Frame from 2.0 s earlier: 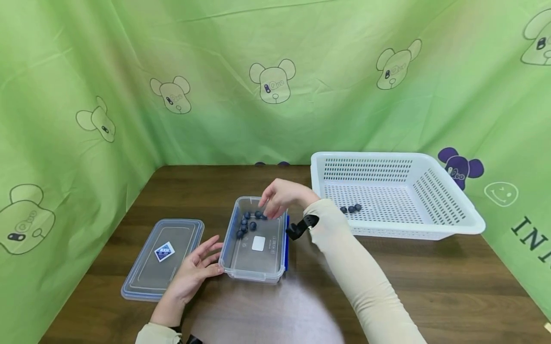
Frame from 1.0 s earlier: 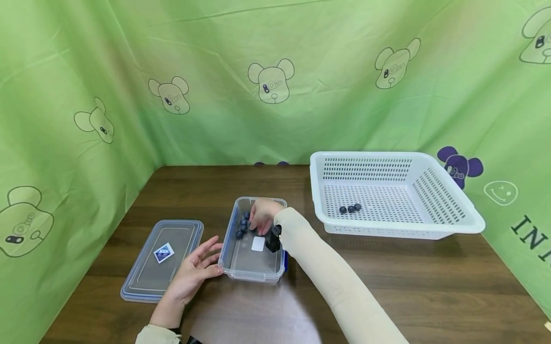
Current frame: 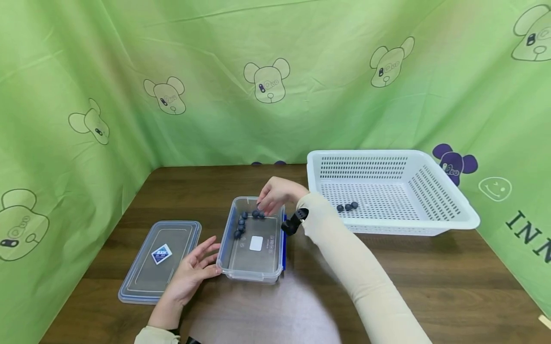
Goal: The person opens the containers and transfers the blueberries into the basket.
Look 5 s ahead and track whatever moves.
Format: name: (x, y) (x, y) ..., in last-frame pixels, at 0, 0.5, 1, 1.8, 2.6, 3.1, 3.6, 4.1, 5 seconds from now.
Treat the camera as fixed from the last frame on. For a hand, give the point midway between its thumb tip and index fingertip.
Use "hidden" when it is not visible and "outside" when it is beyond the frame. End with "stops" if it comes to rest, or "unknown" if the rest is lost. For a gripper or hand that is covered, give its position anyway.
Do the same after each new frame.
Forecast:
blueberry: (258, 204) (298, 181) (339, 181) (364, 204) stops
right hand: (274, 208) (313, 183) (353, 183) (377, 204) (368, 195) (334, 181) (288, 204) (273, 218) (267, 220)

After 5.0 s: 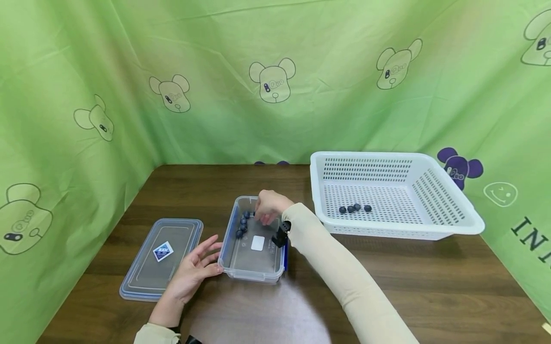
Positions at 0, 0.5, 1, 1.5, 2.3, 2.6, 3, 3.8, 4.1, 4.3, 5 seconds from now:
blueberry: (243, 228) (243, 228) (243, 229) (248, 221) (280, 194) (304, 186) (330, 186) (334, 206) stops
right hand: (269, 220) (259, 228) (258, 231) (263, 221) (295, 194) (319, 187) (345, 186) (349, 206) (350, 208) (350, 207) (339, 179)

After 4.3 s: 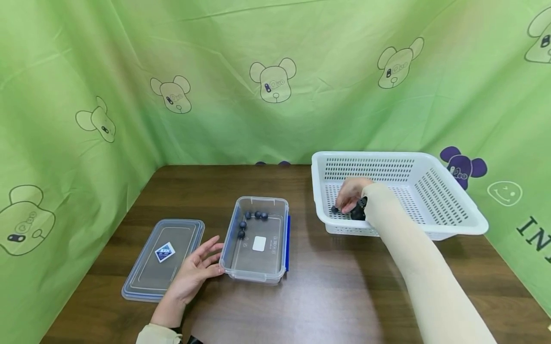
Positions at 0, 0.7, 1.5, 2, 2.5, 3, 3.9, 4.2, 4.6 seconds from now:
blueberry: (264, 216) (264, 216) (264, 216) (261, 220) (257, 224) (253, 228) (256, 220) (267, 212) (290, 200)
right hand: (352, 207) (341, 179) (289, 201) (275, 215) (270, 219) (268, 227) (271, 218) (281, 210) (306, 197)

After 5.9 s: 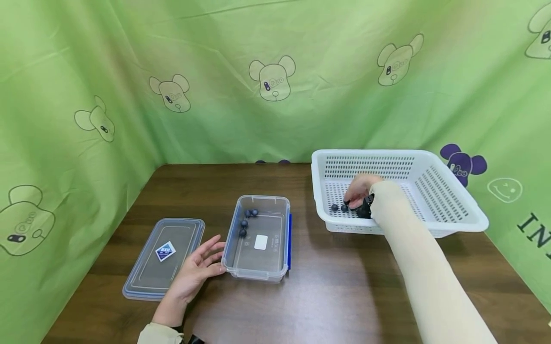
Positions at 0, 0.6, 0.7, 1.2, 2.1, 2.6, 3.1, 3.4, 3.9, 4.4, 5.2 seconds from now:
blueberry: (254, 212) (254, 212) (254, 212) (254, 212) (254, 212) (254, 212) (253, 216) (253, 218) (253, 221) (258, 209) (305, 182)
right hand: (360, 202) (357, 197) (355, 195) (337, 178) (276, 209) (270, 216) (265, 223) (264, 224) (266, 223) (272, 209) (319, 182)

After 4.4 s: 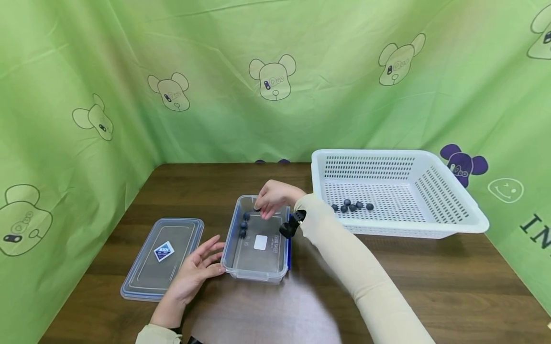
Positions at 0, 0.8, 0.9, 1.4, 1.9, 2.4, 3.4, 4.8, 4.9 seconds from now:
blueberry: (257, 209) (305, 182) (313, 181) (348, 190) (363, 206) (351, 216) stops
right hand: (271, 209) (319, 182) (327, 181) (362, 192) (376, 206) (376, 206) (347, 182) (264, 222) (262, 223)

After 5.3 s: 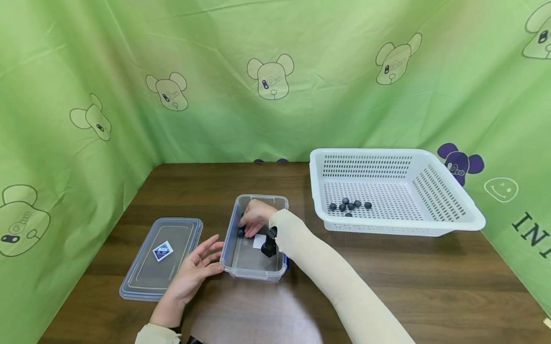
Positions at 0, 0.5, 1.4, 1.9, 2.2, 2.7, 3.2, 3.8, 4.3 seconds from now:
blueberry: (242, 225) (243, 224) (284, 193) (322, 182) (342, 186) (361, 194) (362, 200) hidden hidden
right hand: (255, 227) (257, 224) (298, 192) (336, 182) (355, 187) (375, 194) (377, 198) (356, 184) (305, 194)

